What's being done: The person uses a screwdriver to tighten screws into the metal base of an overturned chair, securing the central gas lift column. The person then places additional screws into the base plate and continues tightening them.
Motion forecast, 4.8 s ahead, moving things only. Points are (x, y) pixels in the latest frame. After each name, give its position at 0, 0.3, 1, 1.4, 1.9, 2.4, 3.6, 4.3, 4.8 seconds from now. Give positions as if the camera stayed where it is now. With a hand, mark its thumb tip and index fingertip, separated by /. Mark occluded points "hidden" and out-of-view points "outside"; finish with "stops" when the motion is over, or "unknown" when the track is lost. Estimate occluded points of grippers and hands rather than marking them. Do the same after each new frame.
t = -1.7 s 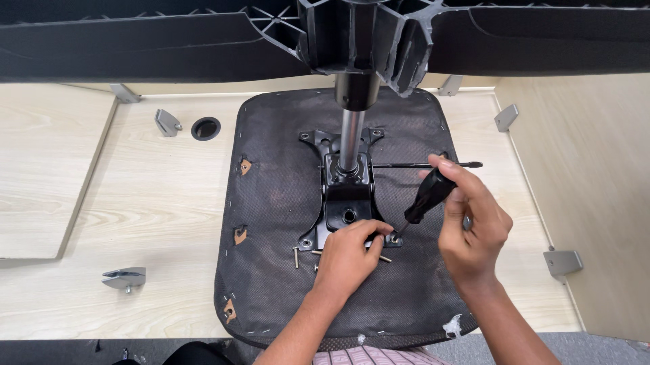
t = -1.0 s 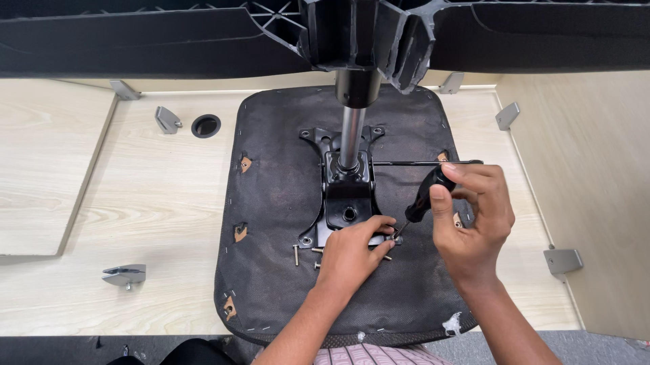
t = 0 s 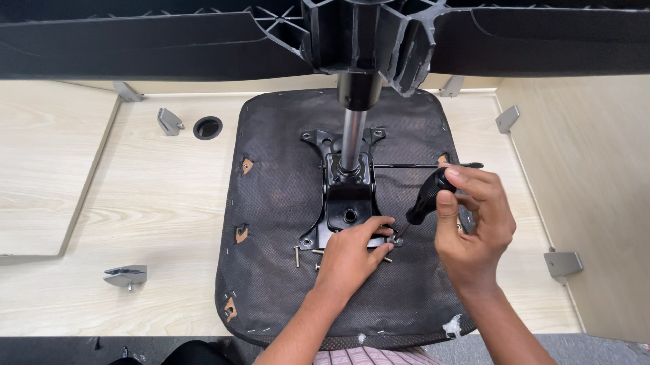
black-handled screwdriver: (427, 199) (428, 198) (425, 201) (429, 205) (427, 207) (464, 201) (382, 195) (384, 200) (384, 199)
silver screw: (297, 257) (297, 257) (297, 257) (297, 257) (297, 257) (297, 257) hidden (312, 241) (311, 242)
left hand: (392, 247)/(389, 221) (393, 247)/(391, 221) (396, 246)/(391, 215) (398, 242)/(392, 213) (396, 242)/(392, 215) (395, 239)/(393, 217) (327, 259)/(324, 251) (314, 247)/(313, 236) (307, 244)/(313, 233)
right hand: (441, 186)/(450, 172) (454, 188)/(454, 176) (444, 189)/(446, 172) (420, 187)/(447, 177) (418, 196)/(439, 172) (482, 168)/(489, 161) (393, 177)/(405, 157) (393, 181)/(404, 163) (394, 180)/(404, 163)

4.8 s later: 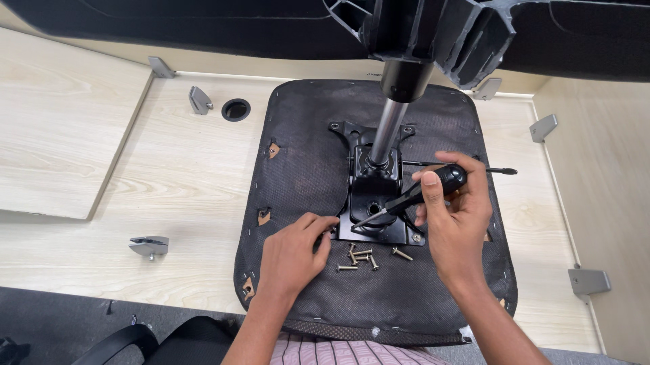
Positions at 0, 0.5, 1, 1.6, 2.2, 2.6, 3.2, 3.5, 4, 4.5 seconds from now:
black-handled screwdriver: (414, 194) (413, 194) (413, 195) (404, 196) (372, 192) (357, 189) (337, 195) (333, 194) (329, 202) (329, 197)
left hand: (326, 232)/(332, 222) (323, 228)/(322, 220) (326, 233)/(328, 226) (330, 233)/(325, 227) (323, 233)/(320, 209) (325, 235)/(316, 206) (330, 237)/(318, 211) (330, 234)/(319, 210) (328, 236)/(317, 213) (328, 233)/(323, 223)
right hand: (428, 174)/(438, 159) (427, 174)/(436, 159) (424, 174)/(434, 161) (411, 182)/(422, 160) (364, 191)/(375, 161) (356, 188)/(358, 147) (329, 202)/(329, 167) (327, 200)/(328, 168) (325, 208)/(313, 185) (336, 196)/(319, 170)

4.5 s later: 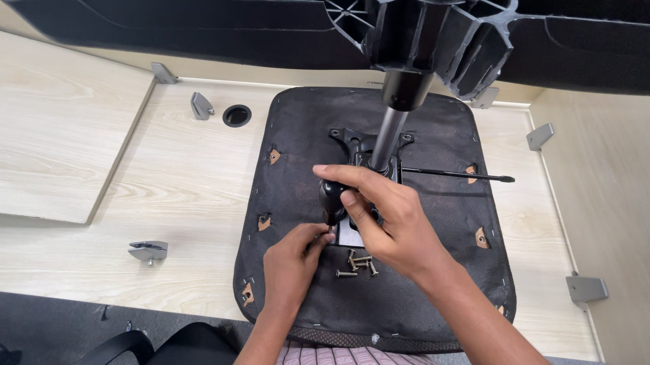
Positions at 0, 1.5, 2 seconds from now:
black-handled screwdriver: (332, 201) (356, 187) (369, 182)
right hand: (339, 200)/(322, 174) (348, 190)/(363, 160) (358, 185)/(372, 153)

